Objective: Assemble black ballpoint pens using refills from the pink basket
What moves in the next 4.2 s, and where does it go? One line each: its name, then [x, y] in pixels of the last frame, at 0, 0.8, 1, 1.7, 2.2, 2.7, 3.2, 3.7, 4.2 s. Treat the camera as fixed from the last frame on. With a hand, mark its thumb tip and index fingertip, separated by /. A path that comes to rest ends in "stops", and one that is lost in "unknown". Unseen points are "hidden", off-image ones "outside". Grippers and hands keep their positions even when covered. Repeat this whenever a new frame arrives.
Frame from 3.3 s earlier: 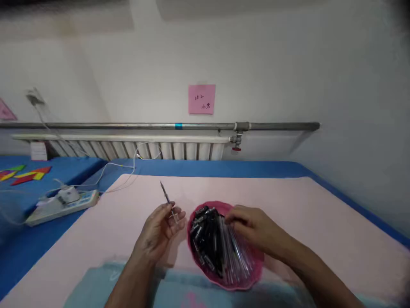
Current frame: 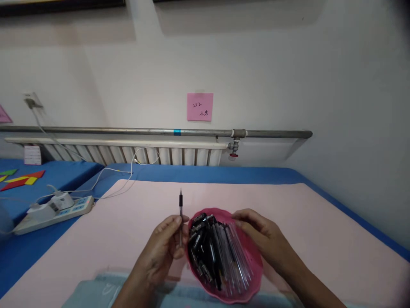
clear pen barrel with black refill: [181, 222] [180, 220] [180, 218] [180, 219] [181, 220] [182, 221] [185, 220] [198, 226] [200, 227]
black pen grip: [181, 200] [179, 200] [180, 198] [180, 200] [181, 201] [182, 201] [176, 201] [184, 209] [186, 215]
left hand: [183, 217]/[188, 220] [182, 215]/[186, 217] [182, 215]/[185, 218] [183, 216]/[186, 219] [185, 217]/[187, 220] [187, 217]/[189, 220] [186, 219]/[188, 215] [201, 226]/[200, 223] [209, 230]/[206, 226]
right hand: [236, 218]/[231, 219] [221, 267]/[209, 263] [227, 266]/[215, 264] [231, 271]/[218, 268] [231, 283]/[219, 282] [226, 285]/[214, 280] [225, 277]/[212, 273] [223, 250]/[218, 250] [225, 250]/[223, 251]

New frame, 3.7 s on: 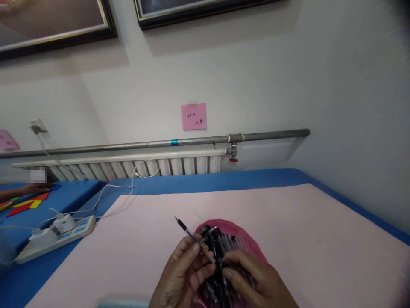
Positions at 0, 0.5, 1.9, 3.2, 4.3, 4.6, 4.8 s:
clear pen barrel with black refill: [197, 243] [199, 245] [199, 248] [199, 248] [171, 243] [173, 243] [175, 244]
black pen grip: [182, 225] [184, 232] [184, 234] [185, 230] [173, 219] [175, 221] [178, 222]
small black pen end plug: [220, 265] [224, 266] [225, 268] [219, 274] hidden hidden hidden
left hand: [200, 244]/[200, 239] [208, 248]/[205, 243] [208, 247]/[204, 245] [203, 246]/[203, 244] [173, 229]/[178, 230] [176, 230]/[181, 231] [178, 230]/[182, 233]
right hand: [225, 269]/[220, 270] [227, 269]/[225, 270] [230, 271]/[224, 269] [218, 277]/[219, 285] [233, 253]/[227, 259] stops

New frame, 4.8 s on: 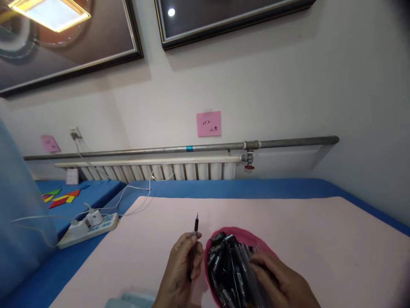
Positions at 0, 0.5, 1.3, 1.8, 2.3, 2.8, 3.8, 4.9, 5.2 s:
right hand: [252, 263]/[247, 268] [259, 252]/[257, 257] [254, 235]/[246, 237] [236, 262]/[224, 262] [232, 277]/[230, 286] [232, 267]/[223, 273] [226, 271]/[220, 279] [227, 278]/[216, 278] [223, 271]/[215, 276]

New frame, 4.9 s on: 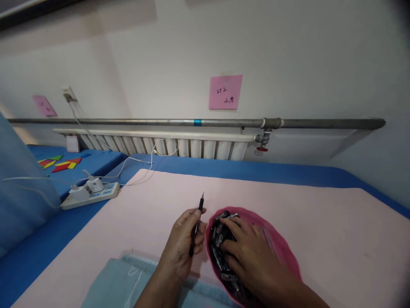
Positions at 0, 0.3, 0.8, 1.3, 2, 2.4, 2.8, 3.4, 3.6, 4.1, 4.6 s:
clear pen barrel with black refill: [196, 225] [196, 225] [217, 243] [225, 247] [228, 257] [229, 261] [229, 254] stops
black pen grip: [201, 204] [201, 204] hidden hidden hidden [244, 253] [243, 247] [241, 239] [241, 236] stops
silver pen tip cone: hidden hidden [246, 222] [250, 224] [255, 238] [257, 244] [250, 231] [250, 227] stops
left hand: [201, 209]/[204, 210] [200, 208]/[205, 211] [227, 227]/[227, 234] [233, 236]/[235, 243] [237, 244]/[237, 254] [239, 247]/[243, 265] [240, 243]/[241, 256] [239, 237]/[240, 248] stops
right hand: [230, 255]/[219, 253] [227, 249]/[218, 252] [253, 219]/[247, 218] [255, 223]/[253, 221] [260, 241]/[250, 236] [258, 246]/[252, 232] [253, 231]/[250, 219] [247, 227]/[240, 221] stops

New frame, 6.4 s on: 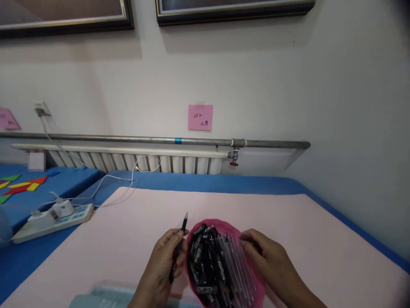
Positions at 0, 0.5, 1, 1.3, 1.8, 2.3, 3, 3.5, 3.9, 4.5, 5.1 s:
clear pen barrel with black refill: [178, 248] [176, 246] [186, 266] [195, 267] [207, 277] [200, 248] [263, 213] [260, 215] stops
clear and black pen cap: hidden hidden [230, 242] [230, 248] [223, 261] [195, 220] [258, 199] [253, 204] stops
pink basket of pen parts: [225, 266] [225, 266] [225, 266] [225, 266] [225, 266] [225, 266] [225, 266] [225, 266] [225, 270] [205, 271] [205, 271]
left hand: [185, 229]/[187, 234] [183, 228]/[186, 232] [200, 251]/[202, 253] [205, 259]/[206, 259] [215, 266]/[217, 266] [199, 239]/[198, 236] [191, 234]/[188, 228] [190, 234]/[189, 231] [189, 240]/[193, 243] [200, 257]/[198, 258] [201, 258]/[198, 260]
right hand: [241, 238]/[240, 246] [212, 294]/[201, 303] [234, 244]/[230, 238] [234, 249]/[228, 241] [224, 261]/[221, 242] [207, 283]/[204, 278] [270, 224]/[265, 226] [271, 222]/[267, 225] [248, 237]/[246, 244] [235, 246]/[231, 247] [229, 266]/[221, 260]

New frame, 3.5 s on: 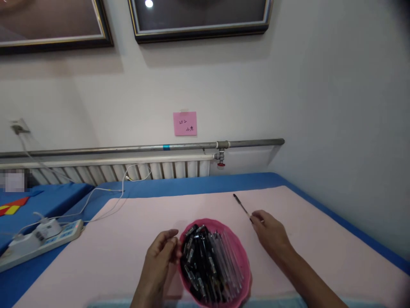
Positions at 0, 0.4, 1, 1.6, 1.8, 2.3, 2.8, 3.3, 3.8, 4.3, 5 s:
thin black ink refill: hidden hidden hidden hidden hidden hidden [208, 253] [211, 254] [211, 254] [209, 253] [166, 232]
clear empty pen barrel: hidden hidden hidden hidden hidden hidden [227, 223] [226, 224] [226, 225] [227, 226] [199, 272]
pink basket of pen parts: [215, 264] [214, 264] [196, 268] stops
left hand: [179, 234]/[179, 232] [179, 240]/[183, 243] [190, 255]/[189, 257] [191, 256]/[190, 259] [191, 257]/[191, 261] [188, 250]/[191, 261] [209, 256]/[210, 262] [210, 259]/[211, 267] [212, 260]/[211, 270] [208, 253]/[206, 264] [165, 229]/[162, 228]
right hand: [252, 214]/[250, 217] [232, 231]/[231, 237] [221, 240]/[218, 242] [217, 259]/[210, 255] [220, 259]/[210, 252] [220, 254]/[208, 238] [226, 221]/[228, 217] [224, 223]/[225, 219] [223, 225]/[224, 222] [226, 224]/[229, 225] [208, 285]/[201, 284]

